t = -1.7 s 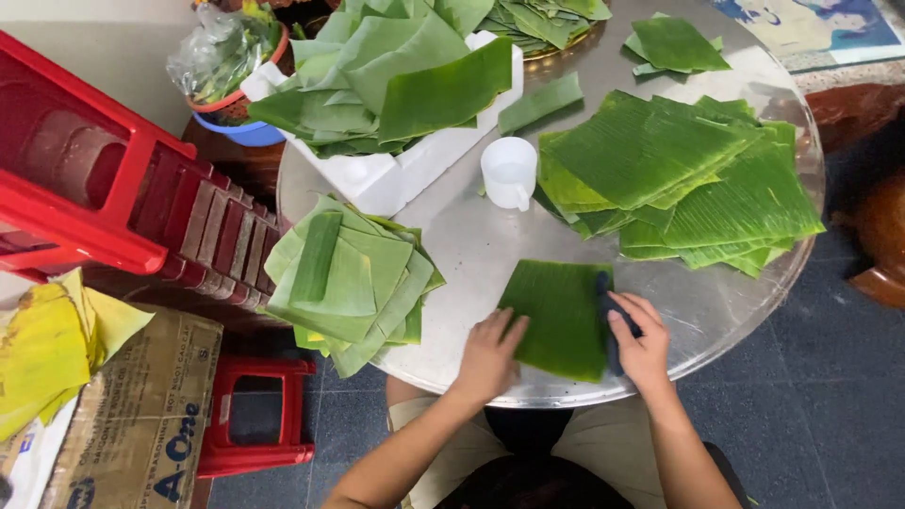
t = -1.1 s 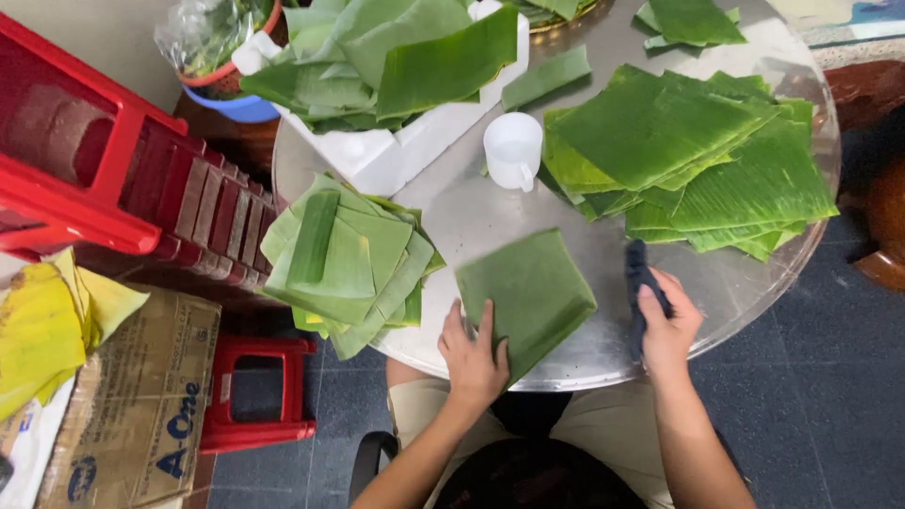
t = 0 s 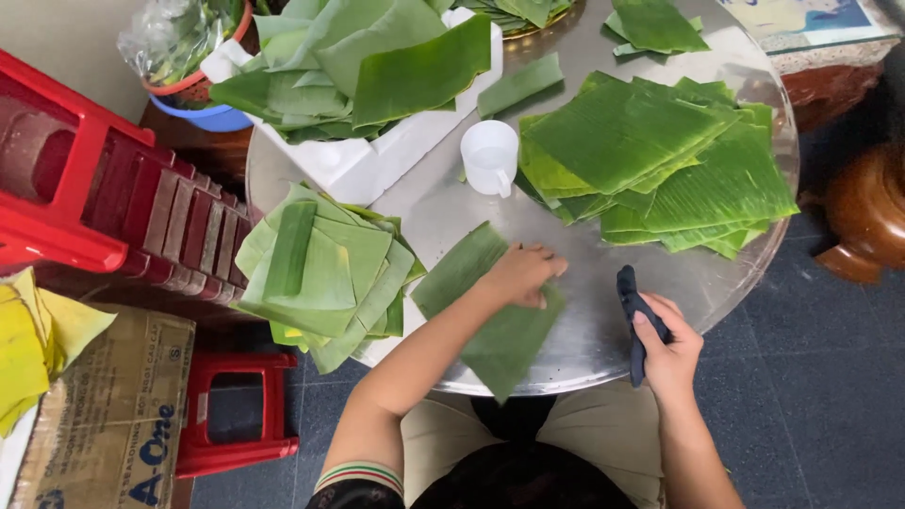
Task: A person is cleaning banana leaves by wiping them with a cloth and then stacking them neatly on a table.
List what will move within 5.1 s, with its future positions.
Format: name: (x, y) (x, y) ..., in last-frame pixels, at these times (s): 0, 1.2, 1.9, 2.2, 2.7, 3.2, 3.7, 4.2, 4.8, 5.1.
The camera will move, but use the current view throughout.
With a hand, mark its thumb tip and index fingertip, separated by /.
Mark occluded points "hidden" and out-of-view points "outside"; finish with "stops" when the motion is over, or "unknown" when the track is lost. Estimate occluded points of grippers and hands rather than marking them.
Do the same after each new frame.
dark cloth: (636, 320) (514, 282) (508, 289) (505, 289) (505, 264) (508, 253) (520, 319) (509, 344) (578, 217) (519, 268)
square banana leaf piece: (489, 308) (557, 289) (548, 291) (550, 295) (551, 296) (542, 293) stops
left hand: (545, 308)/(555, 278) (484, 288)/(477, 264) (495, 286)/(487, 259) (482, 293)/(479, 252) (496, 329)/(464, 258) (496, 323)/(477, 261) (470, 275)/(476, 258) (479, 315)/(470, 258) (484, 318)/(464, 259) (483, 322)/(463, 260)
right hand: (634, 314)/(637, 297) (495, 300)/(490, 267) (507, 297)/(503, 262) (499, 296)/(500, 270) (470, 255)/(480, 246) (493, 238)/(491, 226) (477, 331)/(478, 330) (485, 331)/(486, 330) (550, 219)/(537, 209) (486, 275)/(470, 267)

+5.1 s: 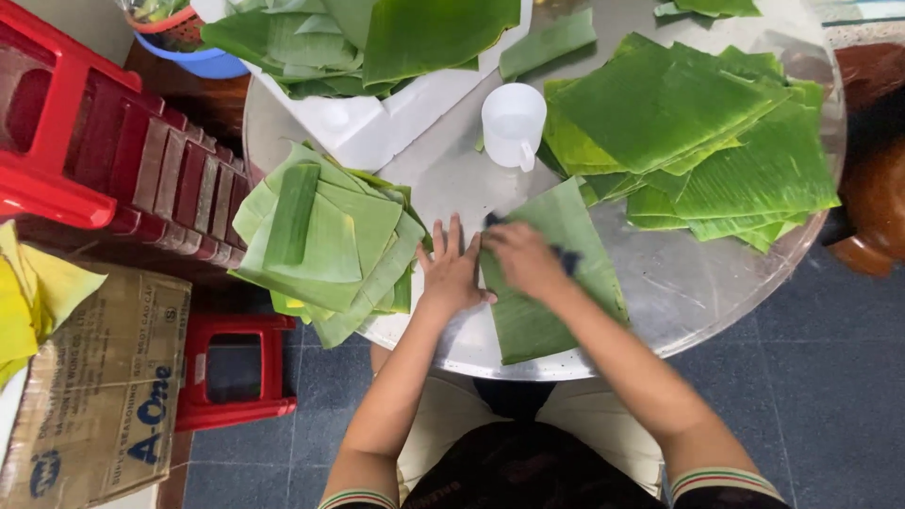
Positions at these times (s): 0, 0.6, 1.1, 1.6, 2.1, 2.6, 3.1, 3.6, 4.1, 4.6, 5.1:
dark cloth: (534, 247) (570, 221) (565, 238) (501, 307) (564, 256) (567, 238) (564, 243) (529, 279) (522, 333) (522, 349) (535, 365)
square banana leaf piece: (553, 271) (535, 298) (530, 298) (525, 294) (532, 299) (532, 298) (529, 298) (529, 295) stops
left hand: (496, 303)/(477, 237) (478, 325)/(459, 261) stops
right hand: (500, 253)/(483, 244) (544, 218)/(527, 205) (533, 230)/(525, 226) (516, 258)/(512, 241) (543, 223)/(537, 215) (552, 218)/(545, 197) (553, 218)/(547, 204) (499, 274)/(482, 260) (500, 335)/(486, 320) (492, 359)/(476, 344) (521, 374)/(499, 355)

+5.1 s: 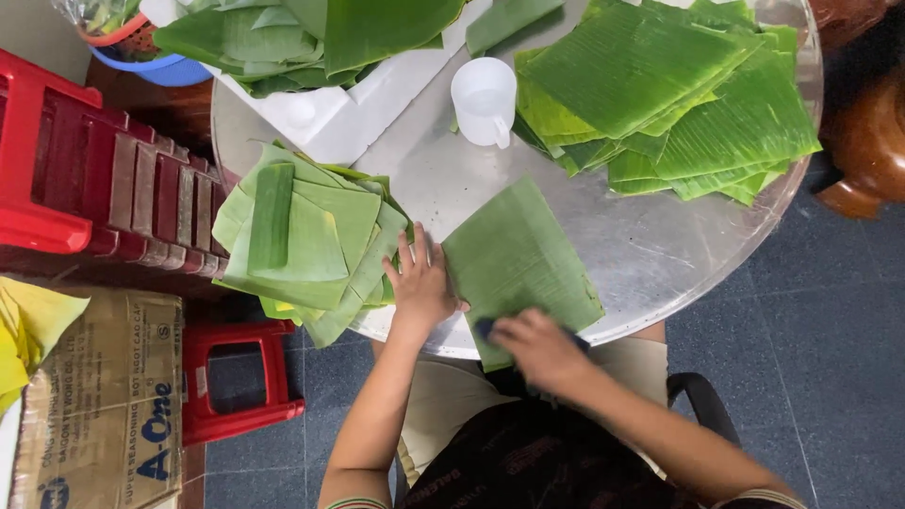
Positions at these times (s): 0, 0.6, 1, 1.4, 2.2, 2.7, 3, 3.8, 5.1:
dark cloth: (530, 344) (516, 370) (627, 336) (779, 298) (536, 226) (536, 224) (533, 274) (611, 298) (617, 300)
square banana leaf piece: (520, 270) (517, 274) (519, 278) (557, 248) (530, 267) (527, 268) (522, 267) (505, 127) (257, 35)
left hand: (466, 311)/(437, 248) (463, 310)/(439, 240) (491, 361)/(504, 345) (461, 256)/(461, 245) (441, 258)/(435, 245) (439, 258)/(430, 253) (436, 258)/(429, 257) (374, 124)/(376, 123) (606, 162)/(609, 142)
right hand: (517, 354)/(494, 337) (511, 392)/(486, 386) (630, 319)/(620, 307) (818, 291)/(819, 260) (515, 203)/(509, 186) (511, 211)/(501, 195) (504, 275)/(497, 262) (615, 295)/(605, 281) (620, 301)/(610, 284)

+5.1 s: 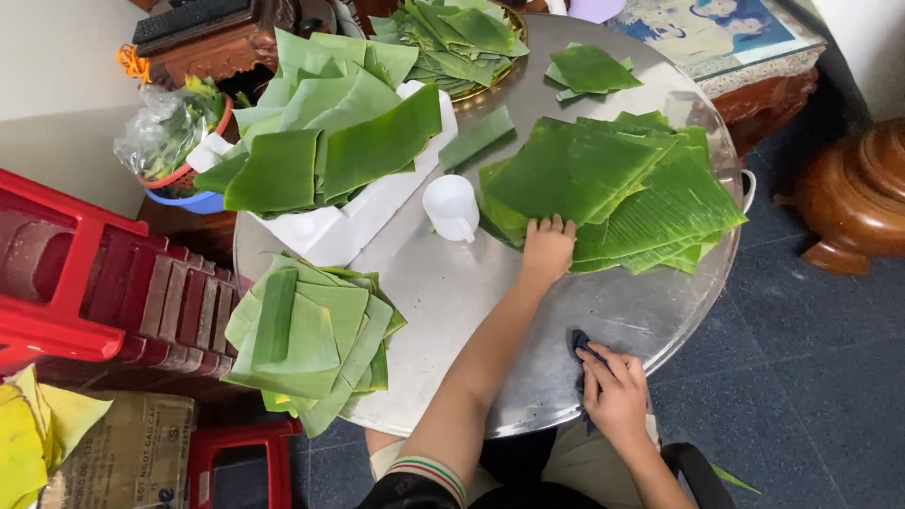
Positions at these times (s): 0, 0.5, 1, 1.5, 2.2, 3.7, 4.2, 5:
dark cloth: (587, 365) (593, 385) (482, 353) (485, 328) (489, 351) (536, 340) (586, 291) (615, 304)
oblong banana leaf piece: (573, 173) (558, 320) (519, 356) (517, 355) (501, 324) (496, 328) (498, 323) (515, 313)
left hand: (567, 242)/(567, 226) (482, 356)/(488, 353) (423, 380)/(435, 369) (437, 371)/(434, 359) (429, 329)/(414, 313) (520, 427)/(516, 406) (479, 366)/(490, 357) (589, 312)/(596, 308)
right hand: (590, 366)/(579, 350) (601, 380)/(593, 369) (468, 369)/(441, 351) (470, 337)/(449, 325) (461, 362)/(453, 352) (505, 344)/(491, 328) (567, 277)/(562, 264) (577, 278)/(575, 266)

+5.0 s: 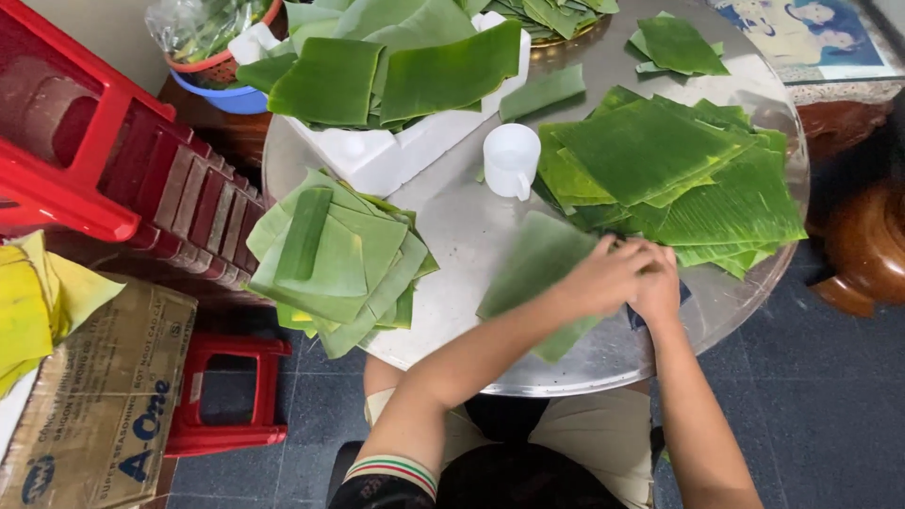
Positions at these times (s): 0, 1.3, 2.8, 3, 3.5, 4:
dark cloth: (656, 294) (502, 307) (508, 284) (563, 240) (493, 277) (506, 291)
oblong banana leaf piece: (544, 283) (544, 283) (538, 292) (531, 295) (538, 293) (539, 293)
left hand: (629, 297)/(638, 294) (438, 319)/(440, 303) (434, 318)/(441, 305) (433, 315)/(440, 306) (436, 314)/(440, 303) (441, 315)/(439, 303)
right hand: (622, 261)/(623, 248) (472, 315)/(465, 316) (475, 283)/(467, 272) (532, 223)/(530, 217) (508, 263)/(495, 240) (470, 300)/(457, 284)

